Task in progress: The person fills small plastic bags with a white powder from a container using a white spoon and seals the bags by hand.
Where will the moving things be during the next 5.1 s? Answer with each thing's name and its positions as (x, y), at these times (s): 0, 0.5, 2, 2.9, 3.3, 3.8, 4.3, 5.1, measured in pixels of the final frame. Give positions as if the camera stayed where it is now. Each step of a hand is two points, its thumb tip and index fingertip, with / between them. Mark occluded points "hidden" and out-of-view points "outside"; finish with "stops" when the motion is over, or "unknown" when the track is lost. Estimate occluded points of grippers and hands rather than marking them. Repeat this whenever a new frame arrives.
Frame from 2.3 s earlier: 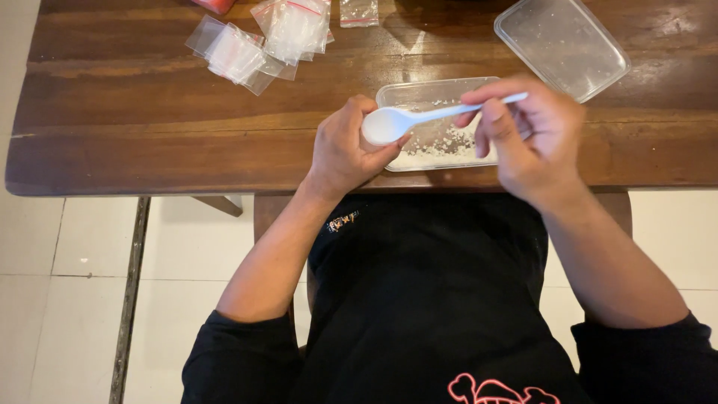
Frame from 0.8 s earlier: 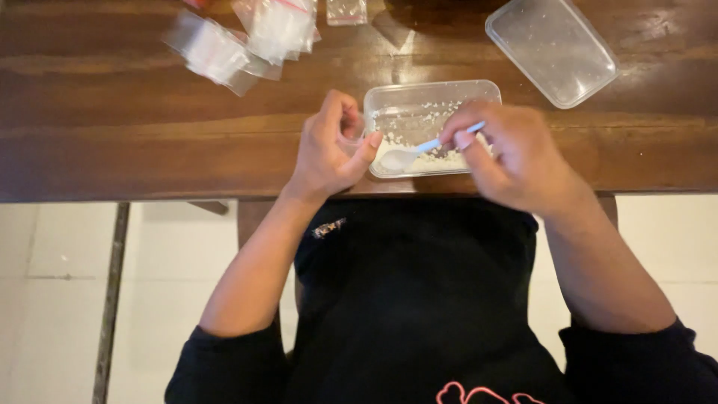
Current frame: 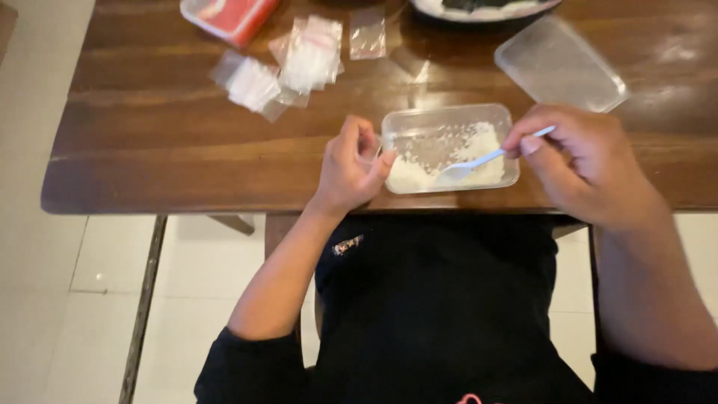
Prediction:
white plastic spoon: (489, 157) (462, 167) (476, 142) (448, 138) (408, 174) (457, 140) (486, 146) (476, 117)
small clear zip bag: (369, 154) (366, 153) (367, 158) (377, 165) (376, 171) (374, 164) (365, 161) (369, 158)
left hand: (390, 147)/(367, 139) (390, 152)/(366, 144) (393, 157)/(368, 149) (403, 168)/(376, 152) (403, 175)/(376, 154) (401, 170)/(368, 153) (391, 164)/(362, 149) (399, 164)/(367, 146)
right hand: (526, 133)/(507, 139) (490, 149)/(471, 154) (517, 104)/(497, 119) (505, 120)/(485, 124) (440, 189)/(423, 186) (510, 140)/(491, 135) (519, 132)/(503, 132) (522, 98)/(508, 100)

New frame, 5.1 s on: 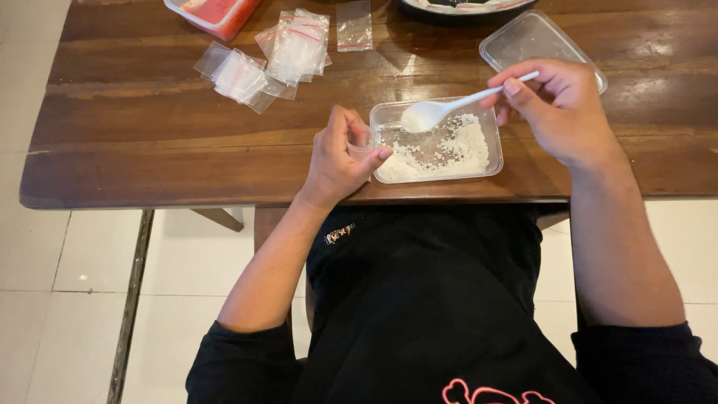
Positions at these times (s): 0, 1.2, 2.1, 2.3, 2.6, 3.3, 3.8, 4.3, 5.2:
white plastic spoon: (460, 103) (415, 142) (428, 134) (475, 106) (471, 134) (442, 116) (457, 100) (434, 120) (398, 166)
small clear zip bag: (360, 146) (370, 155) (369, 153) (365, 152) (364, 150) (364, 150) (369, 151) (370, 151) (368, 164)
left hand: (389, 150)/(358, 136) (404, 163)/(363, 138) (400, 161)/(364, 142) (392, 156)/(362, 143) (390, 154)/(362, 142) (394, 155)/(361, 142) (398, 158)/(362, 140) (401, 160)/(364, 142) (401, 169)/(366, 145)
right hand: (502, 83)/(490, 85) (454, 146)/(440, 142) (479, 130)/(460, 128) (526, 80)/(511, 87) (499, 94)/(488, 109) (478, 87)/(468, 98) (512, 72)/(500, 82) (487, 105)/(472, 108) (433, 174)/(417, 179)

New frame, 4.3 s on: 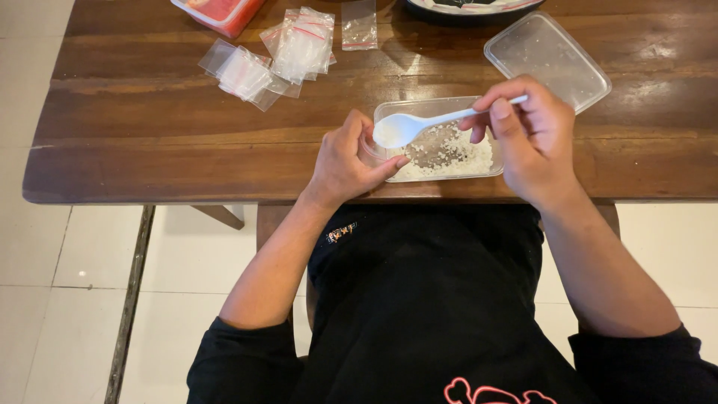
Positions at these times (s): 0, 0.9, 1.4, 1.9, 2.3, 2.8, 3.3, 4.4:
white plastic spoon: (440, 119) (403, 164) (426, 136) (471, 128) (437, 119) (430, 116) (447, 105) (421, 148)
left hand: (405, 159)/(368, 140) (405, 168)/(370, 144) (403, 161)/(369, 144) (388, 150)/(361, 141) (390, 152)/(364, 142) (391, 152)/(365, 142) (396, 153)/(367, 140) (408, 162)/(373, 141)
right hand: (494, 105)/(478, 107) (439, 173)/(422, 178) (482, 119)/(457, 127) (506, 85)/(491, 100) (475, 95)/(460, 104) (471, 96)/(457, 105) (494, 81)/(478, 87) (462, 151)/(442, 158)

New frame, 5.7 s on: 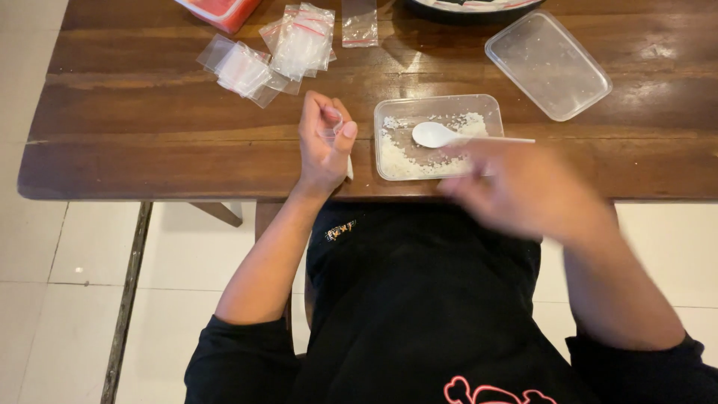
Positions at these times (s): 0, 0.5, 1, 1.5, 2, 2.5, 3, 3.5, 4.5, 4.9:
white plastic spoon: (462, 138) (462, 138) (462, 138) (462, 138) (462, 138) (462, 138) (462, 138) (463, 131) (441, 119) (441, 119)
small clear zip bag: (334, 136) (343, 139) (340, 139) (341, 136) (337, 131) (341, 132) (344, 136) (344, 137) (346, 132) (351, 136)
left hand: (353, 122)/(333, 121) (362, 126)/(342, 124) (360, 124)/(340, 124) (361, 124)/(340, 123) (357, 126)/(340, 122) (361, 125)/(342, 123) (364, 124)/(344, 123) (368, 127)/(348, 124) (373, 125)/(348, 122) (373, 130)/(350, 124)
right hand: (446, 187)/(439, 157) (387, 225)/(370, 181) (425, 162)/(428, 150) (356, 251)/(353, 253) (365, 199)/(349, 204) (354, 235)/(352, 199) (456, 199)/(445, 190) (511, 140)/(512, 134) (520, 235)/(530, 218) (504, 123)/(517, 92)

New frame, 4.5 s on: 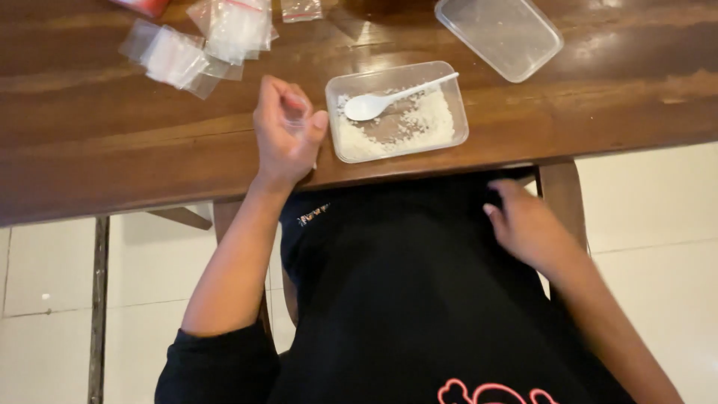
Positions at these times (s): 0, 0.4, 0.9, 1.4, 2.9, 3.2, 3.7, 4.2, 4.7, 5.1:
white plastic spoon: (397, 97) (397, 97) (395, 107) (415, 102) (417, 99) (409, 85) (377, 119) (351, 156) (364, 141) (428, 99)
small clear zip bag: (296, 123) (301, 128) (300, 128) (301, 128) (324, 138) (326, 137) (331, 144) (329, 147) (328, 146) (314, 137)
left hand: (324, 114)/(298, 112) (323, 119)/(299, 115) (325, 119)/(302, 116) (325, 120)/(302, 116) (350, 139)/(319, 126) (352, 140)/(321, 127) (360, 144)/(324, 129) (361, 148)/(323, 131) (356, 145)/(321, 128) (340, 132)/(313, 124)
right hand: (489, 211)/(498, 192) (461, 98)/(471, 65) (434, 100)/(440, 96) (446, 62)/(448, 70) (457, 62)/(458, 91) (462, 50)/(458, 78) (422, 102)/(423, 125) (376, 162)/(395, 169) (400, 137)/(408, 149) (475, 78)/(479, 101)

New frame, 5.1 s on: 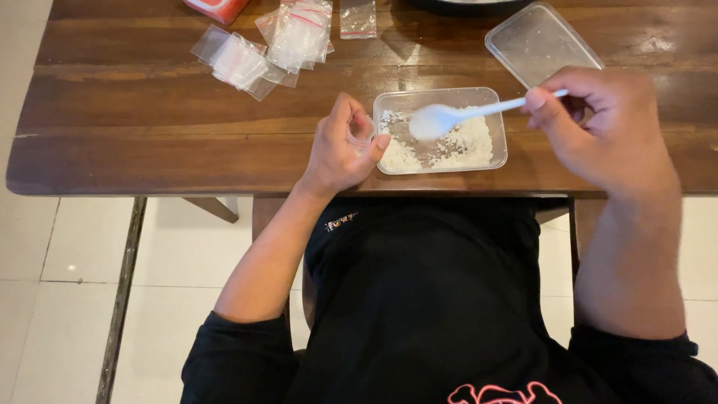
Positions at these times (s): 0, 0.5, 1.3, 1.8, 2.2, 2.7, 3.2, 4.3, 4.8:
white plastic spoon: (480, 111) (443, 142) (467, 106) (445, 111) (414, 148) (403, 155) (419, 133) (497, 119) (465, 139)
small clear zip bag: (361, 138) (367, 140) (368, 139) (370, 141) (372, 148) (371, 150) (370, 146) (366, 138) (367, 138)
left hand: (387, 136)/(361, 126) (391, 140)/(363, 128) (392, 141)/(365, 128) (397, 143)/(366, 129) (400, 152)/(368, 131) (392, 156)/(367, 131) (399, 148)/(367, 128) (392, 137)/(361, 127) (394, 138)/(364, 128)
right hand: (527, 96)/(527, 118) (478, 120)/(482, 140) (515, 80)/(512, 106) (500, 93)/(492, 118) (444, 158)/(457, 164) (427, 162)/(444, 171) (455, 122)/(470, 152) (543, 102)/(552, 117) (502, 117)/(513, 140)

